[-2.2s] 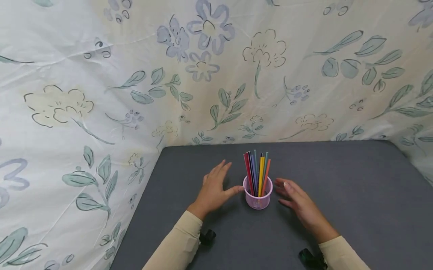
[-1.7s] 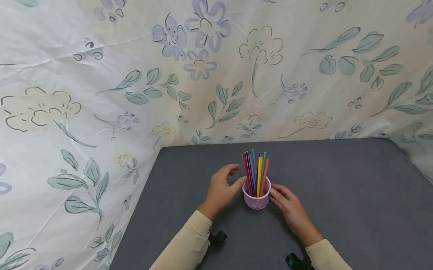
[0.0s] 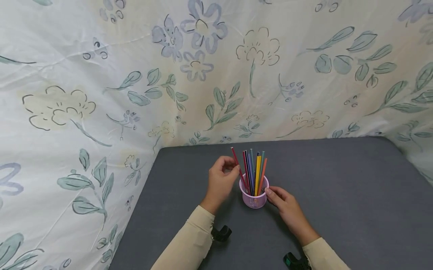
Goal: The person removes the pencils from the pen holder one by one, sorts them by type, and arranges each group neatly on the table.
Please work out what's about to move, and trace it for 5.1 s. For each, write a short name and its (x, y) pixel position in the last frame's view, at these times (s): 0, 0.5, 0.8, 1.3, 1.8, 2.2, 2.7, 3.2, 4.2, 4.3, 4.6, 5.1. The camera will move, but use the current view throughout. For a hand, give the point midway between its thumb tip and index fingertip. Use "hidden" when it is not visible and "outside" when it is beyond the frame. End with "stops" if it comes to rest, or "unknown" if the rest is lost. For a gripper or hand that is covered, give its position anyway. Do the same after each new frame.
red pencil with white eraser: (240, 171) (235, 165) (232, 164) (229, 169) (223, 172) (221, 177) (218, 185) (215, 190) (206, 200) (205, 200) stops
left hand: (240, 165) (234, 157) (230, 155) (227, 156) (221, 160) (220, 165) (217, 173) (215, 178) (209, 188) (208, 188) (206, 190) (205, 192)

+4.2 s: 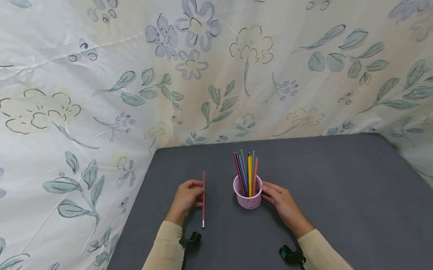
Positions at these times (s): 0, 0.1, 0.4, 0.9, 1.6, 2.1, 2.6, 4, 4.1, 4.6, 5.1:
left hand: (206, 187) (205, 187) (203, 189) (202, 192) (202, 191) (203, 187) (207, 182) (234, 170) (235, 169) stops

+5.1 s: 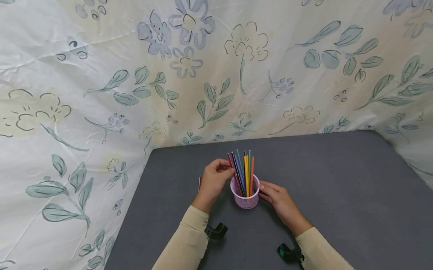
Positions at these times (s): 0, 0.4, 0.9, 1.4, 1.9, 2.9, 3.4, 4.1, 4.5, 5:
red pencil with white eraser: (235, 174) (234, 173) (233, 172) (231, 170) (228, 169) (221, 166) (219, 167) (218, 176) (215, 181) (207, 187)
left hand: (234, 168) (233, 165) (232, 161) (230, 160) (224, 159) (216, 156) (214, 156) (215, 165) (212, 169) (206, 175)

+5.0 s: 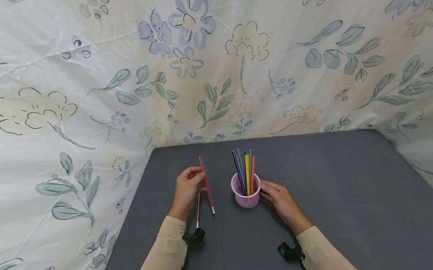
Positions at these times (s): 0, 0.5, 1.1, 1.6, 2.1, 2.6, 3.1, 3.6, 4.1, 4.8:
red pencil with white eraser: (207, 184) (199, 187) (193, 194) (193, 199) (194, 202) (198, 205) (198, 205) (198, 205) (198, 205) hidden
left hand: (206, 173) (197, 175) (194, 181) (195, 188) (197, 191) (197, 190) (199, 187) (205, 182) (216, 179) (230, 170)

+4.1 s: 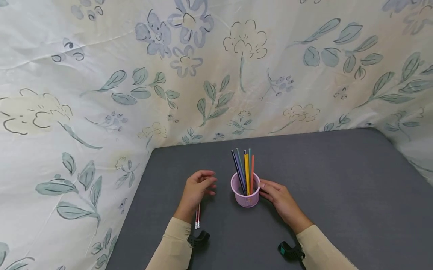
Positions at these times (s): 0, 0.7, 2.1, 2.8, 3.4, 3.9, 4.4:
dark blue pencil with white eraser: (238, 173) (238, 173) (238, 173) (236, 171) (234, 168) (232, 168) (229, 167)
left hand: (216, 177) (230, 168) (238, 164) (234, 162) (231, 157) (229, 156) (225, 154)

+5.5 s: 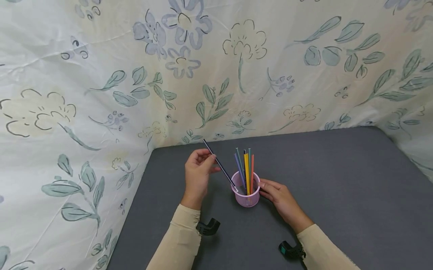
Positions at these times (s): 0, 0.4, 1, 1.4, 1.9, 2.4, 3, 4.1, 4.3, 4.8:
dark blue pencil with white eraser: (221, 166) (217, 163) (216, 170) (212, 171) (210, 178) (205, 184) (195, 191) (194, 201) (196, 202) (196, 211)
left hand: (214, 154) (210, 153) (210, 157) (209, 160) (208, 167) (203, 172) (195, 179) (193, 188) (194, 187) (197, 184)

